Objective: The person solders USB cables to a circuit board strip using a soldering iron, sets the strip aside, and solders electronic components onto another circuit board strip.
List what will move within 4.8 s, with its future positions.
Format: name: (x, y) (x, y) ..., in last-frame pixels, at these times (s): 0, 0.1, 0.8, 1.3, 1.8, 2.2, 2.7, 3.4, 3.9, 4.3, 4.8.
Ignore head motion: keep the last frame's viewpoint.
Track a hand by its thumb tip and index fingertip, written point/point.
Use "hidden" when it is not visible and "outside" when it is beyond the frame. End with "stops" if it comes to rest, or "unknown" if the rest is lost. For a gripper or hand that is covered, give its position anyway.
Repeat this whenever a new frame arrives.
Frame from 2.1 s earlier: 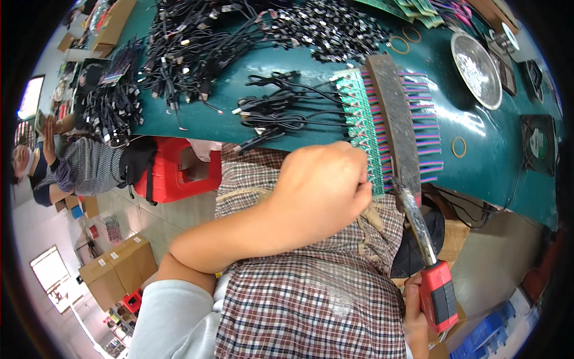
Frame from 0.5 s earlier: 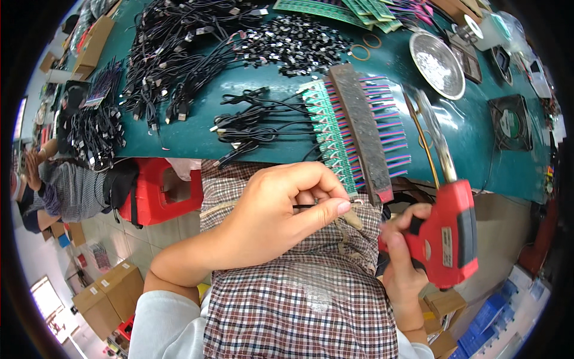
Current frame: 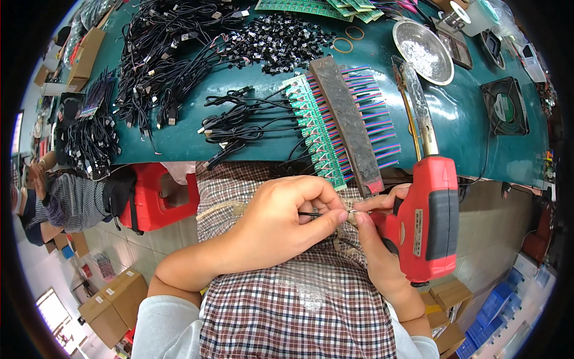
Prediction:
red soldering gun: (430, 184) (430, 185) (447, 220) (403, 259) (399, 257) (398, 259) (402, 259) (402, 261) (409, 263) (438, 247) (453, 172)
black USB cable: (312, 214) (315, 213) (307, 185) (315, 180) (317, 179) (319, 177) (319, 177) (320, 186) (321, 187) (320, 187) (306, 183)
left hand: (341, 216)/(334, 212) (345, 215)/(338, 210) (327, 183)/(317, 181) (326, 179)/(313, 177) (325, 178)/(311, 177) (327, 179)/(312, 175) (326, 178)/(312, 175) (329, 185)/(316, 181) (329, 185)/(315, 182) (327, 186)/(314, 182) (313, 165)/(308, 155)
right hand: (355, 216)/(379, 194) (356, 219)/(381, 198) (398, 249)/(419, 225) (383, 273)/(395, 263) (384, 268)/(392, 263) (384, 274)/(390, 264) (386, 273)/(393, 266) (383, 274)/(393, 267) (385, 275)/(396, 272) (405, 264)/(405, 258) (393, 206)/(420, 179)

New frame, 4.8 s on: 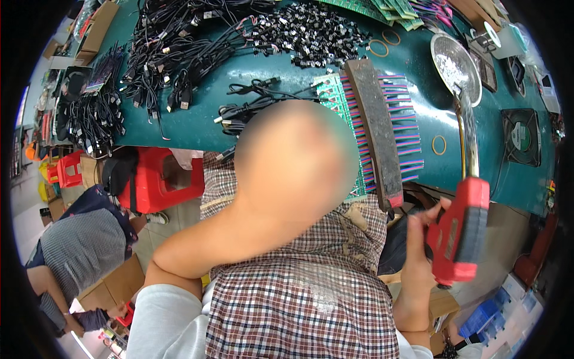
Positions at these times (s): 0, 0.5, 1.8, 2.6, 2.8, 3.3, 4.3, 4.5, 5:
red soldering gun: (469, 196) (399, 136) (492, 202) (495, 208) (499, 207) (500, 199) (429, 142) (475, 167) (512, 179)
dark flat metal bar: (376, 132) (373, 113) (445, 142) (455, 148) (454, 141) (438, 132) (379, 122) (384, 131) (382, 126)
green circuit board strip with USB cables: (347, 132) (342, 136) (91, 93) (94, 86) stops
green circuit board strip with colored wires: hidden hidden outside outside outside (352, 133) (349, 138) (347, 134) (347, 134)
black USB cable: (325, 187) (310, 182) hidden hidden hidden hidden hidden hidden hidden
left hand: (337, 171)/(334, 161) (323, 101)/(310, 79) (89, 66)/(85, 61) (357, 1)/outside outside (354, 168)/(348, 156) (346, 163)/(334, 154) (298, 77)/(297, 71) (293, 64)/(288, 58)
right hand: (406, 220)/(437, 196) (369, 158)/(411, 144) (427, 190)/(462, 186) (432, 195)/(466, 193) (434, 193)/(467, 192) (423, 189)/(465, 179) (385, 170)/(423, 149) (407, 186)/(452, 170) (452, 199)/(482, 181)

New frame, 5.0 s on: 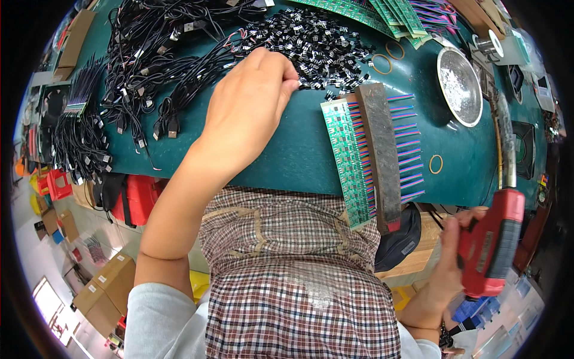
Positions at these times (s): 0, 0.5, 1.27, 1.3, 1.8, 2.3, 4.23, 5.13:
red soldering gun: (504, 206) (537, 235) (468, 206) (468, 205) (446, 219) (424, 222) (429, 218) (441, 216)
small black electronic component: (297, 84) (303, 100) (339, 148) (339, 148) (329, 123) (326, 118) hidden hidden
left hand: (291, 80)/(285, 74) (298, 104)/(294, 101) (330, 153)/(332, 145) (330, 152)/(332, 145) (319, 128)/(319, 121) (317, 125)/(319, 116) unknown
right hand: (446, 219)/(476, 205) (504, 243)/(522, 221) (428, 260)/(436, 214) (427, 260)/(436, 213) (404, 270)/(418, 228) (384, 257)/(395, 244) (400, 244)/(404, 242) (402, 249)/(414, 231)

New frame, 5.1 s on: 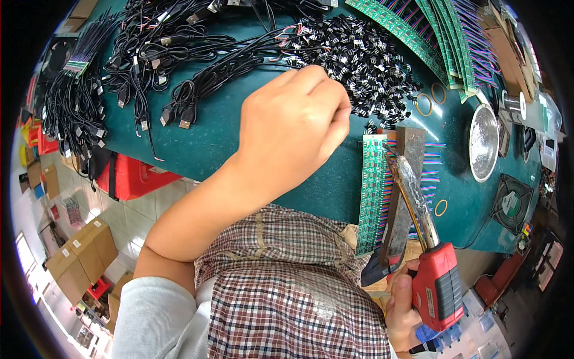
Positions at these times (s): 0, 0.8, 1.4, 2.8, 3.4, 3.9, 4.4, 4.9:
red soldering gun: (436, 256) (422, 257) (422, 260) (429, 264) (424, 266) (417, 265) stops
small black electronic component: hidden hidden hidden (342, 96) (360, 165) stops
left hand: (337, 106)/(336, 103) (348, 156)/(353, 149) (349, 157)/(354, 150) (328, 97)/(331, 88) (344, 168)/(355, 159) (351, 170)/(354, 161) stops
right hand: (395, 278)/(409, 263) (379, 281)/(389, 272) (379, 282)/(392, 272) (392, 281)/(400, 273) (395, 283)/(402, 272) (374, 287)/(386, 277) stops

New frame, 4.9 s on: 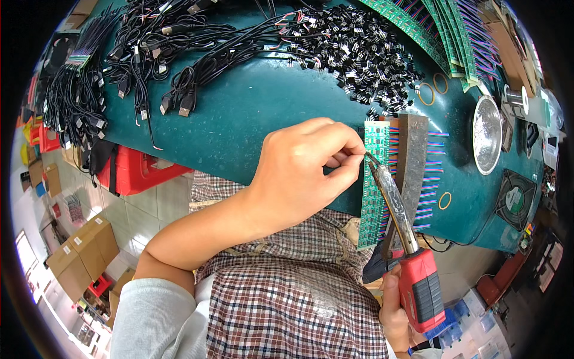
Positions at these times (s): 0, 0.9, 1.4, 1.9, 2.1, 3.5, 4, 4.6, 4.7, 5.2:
small black electronic component: hidden hidden hidden (351, 143) (358, 159) (365, 165) (365, 164) stops
left hand: (351, 158)/(356, 151) (350, 149)/(353, 140) (343, 95)/(342, 87) (339, 145)/(338, 135) (342, 163)/(347, 154) (351, 167)/(356, 160) (351, 167)/(355, 159) (358, 102)/(362, 96) (355, 101)/(358, 95) (321, 117)/(324, 108)

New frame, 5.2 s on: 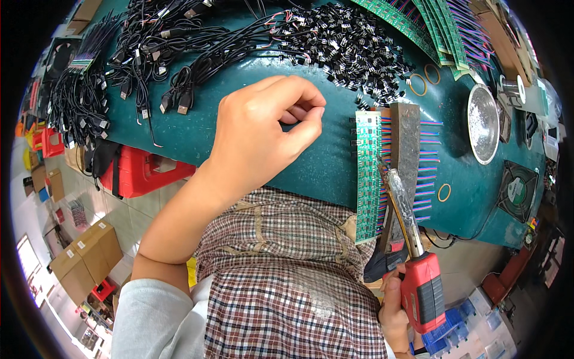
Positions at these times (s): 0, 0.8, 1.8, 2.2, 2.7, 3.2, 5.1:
red soldering gun: (421, 264) (413, 266) (410, 265) (410, 268) (419, 269) (420, 269) (412, 273)
small black electronic component: (323, 108) (358, 165) (358, 166) (358, 166) (354, 164) (354, 164) hidden
small black electronic component: hidden (321, 97) (321, 97) (321, 97) (321, 97) (325, 96) (358, 174)
left hand: (313, 110)/(316, 102) (343, 168)/(349, 160) (343, 169)/(347, 162) (343, 169)/(348, 162) (333, 151)/(337, 143) (322, 100)/(321, 93) (345, 177)/(348, 172)

